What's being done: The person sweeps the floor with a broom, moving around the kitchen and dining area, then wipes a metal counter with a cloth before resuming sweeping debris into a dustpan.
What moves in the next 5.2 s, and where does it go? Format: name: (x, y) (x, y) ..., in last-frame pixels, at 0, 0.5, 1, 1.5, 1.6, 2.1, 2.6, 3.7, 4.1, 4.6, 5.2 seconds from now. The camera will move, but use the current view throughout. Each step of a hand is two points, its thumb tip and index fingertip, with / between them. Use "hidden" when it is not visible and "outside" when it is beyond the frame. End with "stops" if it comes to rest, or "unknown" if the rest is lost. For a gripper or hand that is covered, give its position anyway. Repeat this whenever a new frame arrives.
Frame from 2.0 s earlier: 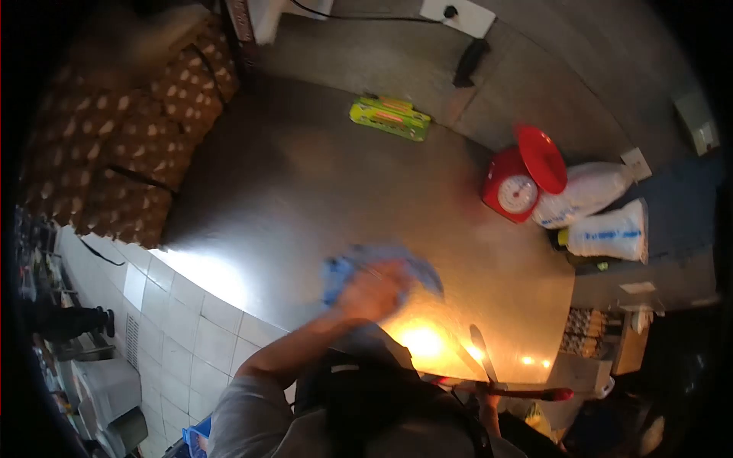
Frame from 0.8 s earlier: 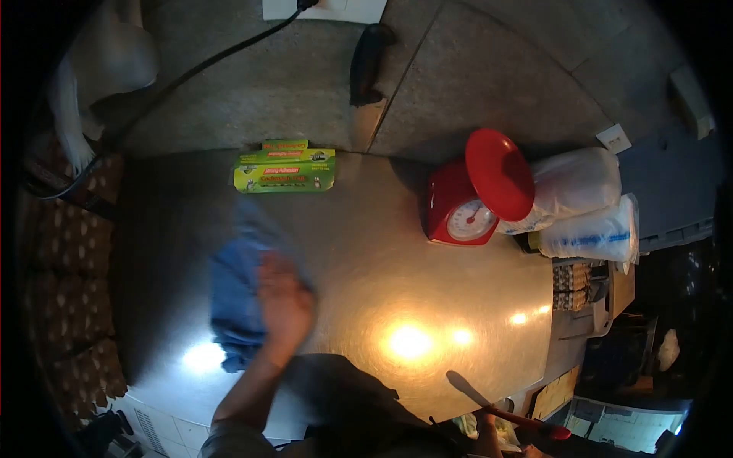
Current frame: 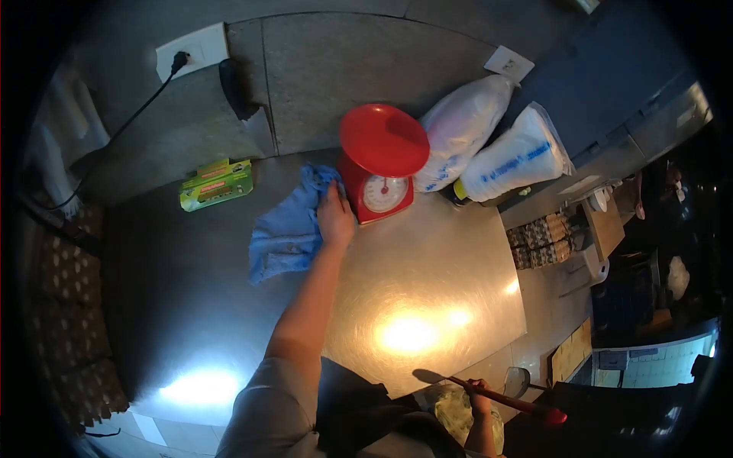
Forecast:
blue cleaning cloth: (292, 227) (344, 323) (400, 258) (455, 243) (459, 246) (392, 320) (168, 398) (199, 349) stops
red broom: (470, 387) (484, 389) (496, 392) (531, 377) (532, 375) (533, 358) (510, 366) (443, 417) (458, 431) (453, 420) (499, 449)
left hand: (342, 201)/(334, 182) (390, 374)/(411, 357) (457, 262)/(457, 239) (512, 240)/(511, 224) (514, 248)/(515, 233) (425, 337)/(416, 316) (169, 389)/(156, 392) unknown
right hand: (467, 385)/(473, 388) (480, 387)/(486, 390) (500, 388)/(500, 395) (542, 370)/(541, 375) (544, 369)/(543, 373) (542, 345)/(541, 349) (507, 356)/(511, 359) (438, 397)/(441, 389) (467, 431)/(470, 426) (450, 420)/(449, 419) (451, 421)/(454, 421)

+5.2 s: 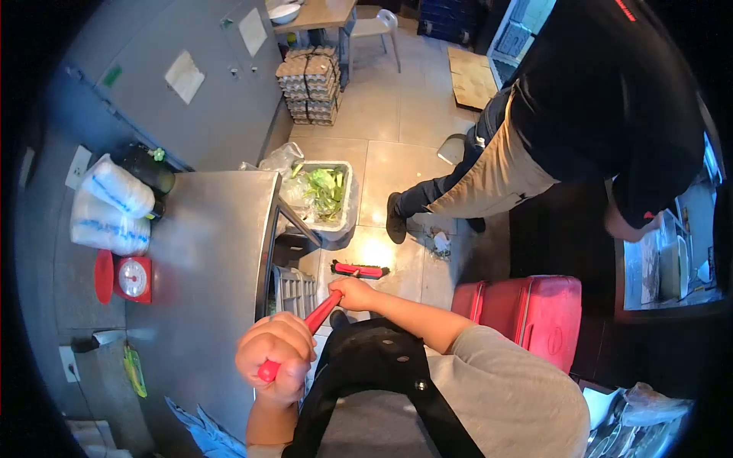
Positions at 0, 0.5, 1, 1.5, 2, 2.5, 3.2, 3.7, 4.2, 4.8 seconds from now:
red broom: (336, 297) (330, 303) (278, 310) (276, 323) (270, 339) (289, 319) (363, 297) (457, 242) (436, 139) (387, 54)
left hand: (300, 363)/(297, 368) (350, 384)/(327, 395) (261, 386)/(239, 388) (251, 409)/(241, 396) (228, 415)/(225, 403) (255, 415)/(235, 412) (377, 317)/(371, 305) (514, 264)/(527, 247) (511, 175)/(516, 162) (431, 72)/(431, 70)
right hand: (335, 300)/(338, 297) (342, 307)/(345, 300) (316, 314)/(321, 308) (329, 319)/(334, 314) (334, 317)/(339, 312) (319, 319)/(323, 314) (356, 298)/(352, 285) (438, 238)/(428, 247) (445, 156)/(437, 161) (456, 21)/(458, 29)

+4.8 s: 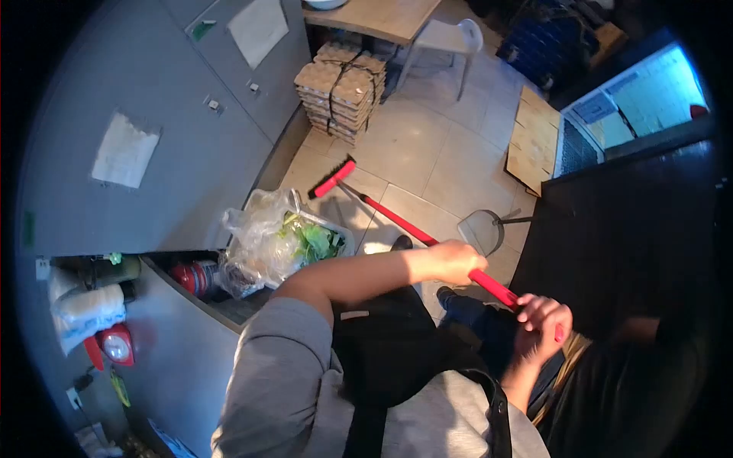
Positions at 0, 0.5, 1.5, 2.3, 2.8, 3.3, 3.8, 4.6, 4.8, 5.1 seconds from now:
red broom: (418, 235) (404, 152) (407, 122) (405, 120) (402, 138) (434, 93) (473, 137) (486, 110) (483, 82) (503, 71)
left hand: (471, 277)/(474, 270) (438, 177)/(434, 171) (424, 159)/(420, 155) (439, 156)/(434, 156) (430, 174)/(424, 173) (450, 126)/(451, 119) (489, 184)/(487, 182) (492, 165)/(486, 158) (482, 115)/(480, 110) (505, 114)/(495, 107)
right hand: (553, 316)/(542, 322) (495, 148)/(497, 167) (550, 65)/(548, 92) (568, 58)/(562, 84) (526, 78)/(531, 102) (544, 92)/(534, 107) (635, 119)/(621, 138) (639, 112)/(631, 133) (549, 99)/(545, 106) (563, 66)/(563, 73)

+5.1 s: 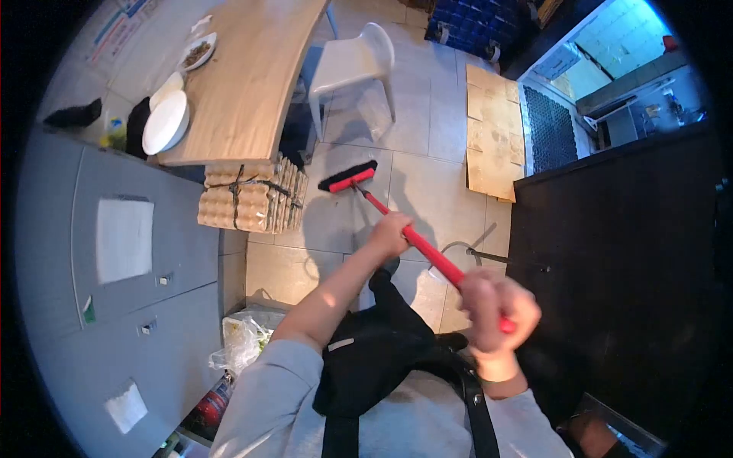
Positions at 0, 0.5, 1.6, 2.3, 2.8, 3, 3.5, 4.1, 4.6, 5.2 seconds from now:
red broom: (392, 221) (427, 79) (478, 202) (381, 429) outside (409, 451) outside outside outside outside
crumpled white paper scrap: hidden hidden (416, 370) (416, 370) (416, 370) (416, 370) (416, 370) (416, 370) (416, 370) outside
left hand: (423, 240)/(407, 232) (464, 117)/(443, 118) (449, 221)/(449, 220) (355, 408)/(354, 399) (368, 444)/(370, 439) (392, 417)/(394, 413) outside outside outside outside
right hand: (486, 281)/(482, 306) (599, 63)/(584, 80) (541, 266)/(523, 283) outside outside outside unknown

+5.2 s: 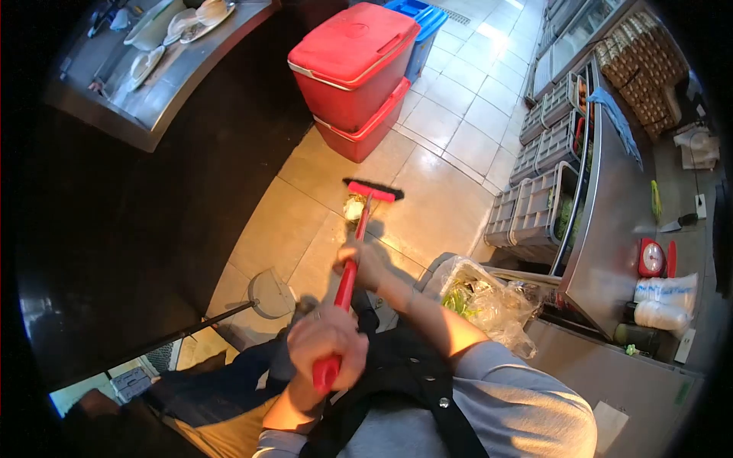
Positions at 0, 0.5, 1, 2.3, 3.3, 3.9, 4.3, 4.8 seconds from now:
red broom: (354, 258) (263, 214) (189, 252) (372, 336) (414, 402) (447, 338) (391, 370) (316, 410)
crumpled white paper scrap: (353, 210) (362, 234) (363, 238) (363, 238) (411, 355) (337, 293) stops
left hand: (361, 333)/(347, 349) (267, 270)/(255, 282) (174, 320)/(167, 331) (379, 412)/(375, 431) outside (439, 408)/(424, 417) (434, 445)/outside outside
right hand: (336, 265)/(349, 266) (269, 229)/(275, 224) (203, 276)/(211, 268) (355, 330)/(363, 327) (379, 395)/(394, 388) (427, 313)/(432, 315) (361, 349)/(379, 344) (329, 397)/(333, 393)

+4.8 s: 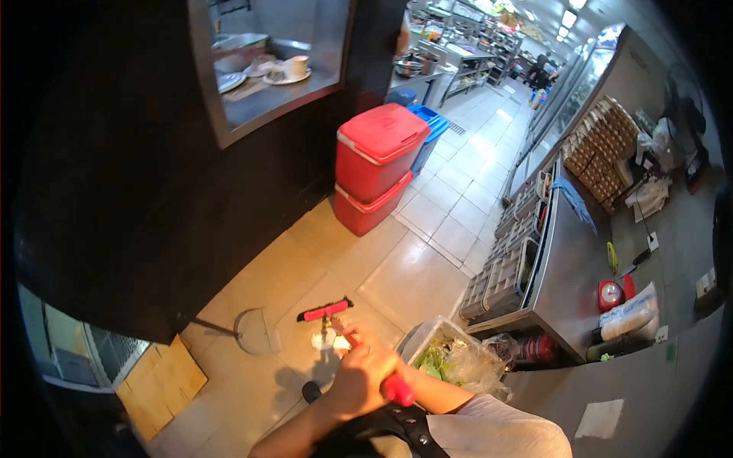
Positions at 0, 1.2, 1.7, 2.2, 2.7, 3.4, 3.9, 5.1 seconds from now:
red broom: (352, 340) (345, 360) (302, 339) (293, 326) (307, 351) (378, 331) (367, 382) (352, 409)
gray long-handled dustpan: (255, 331) (254, 331) (254, 334) (246, 373) (258, 408) (279, 360) (299, 363) (302, 359)
crumpled white paper scrap: (324, 340) (324, 340) (324, 340) (324, 340) (324, 340) (324, 340) (324, 339) (302, 363)
left hand: (400, 380)/(395, 374) (192, 313)/(182, 303) (198, 366)/(198, 366) (237, 452)/(233, 453) outside (262, 421)/(253, 416) (269, 387)/(266, 387) (264, 367)/(263, 368)
right hand: (345, 364)/(349, 362) (371, 391)/(366, 370) (315, 363)/(309, 344) (305, 346)/(302, 328) (334, 362)/(324, 355) (401, 351)/(393, 338) (385, 418)/(383, 398) (347, 438)/(357, 420)

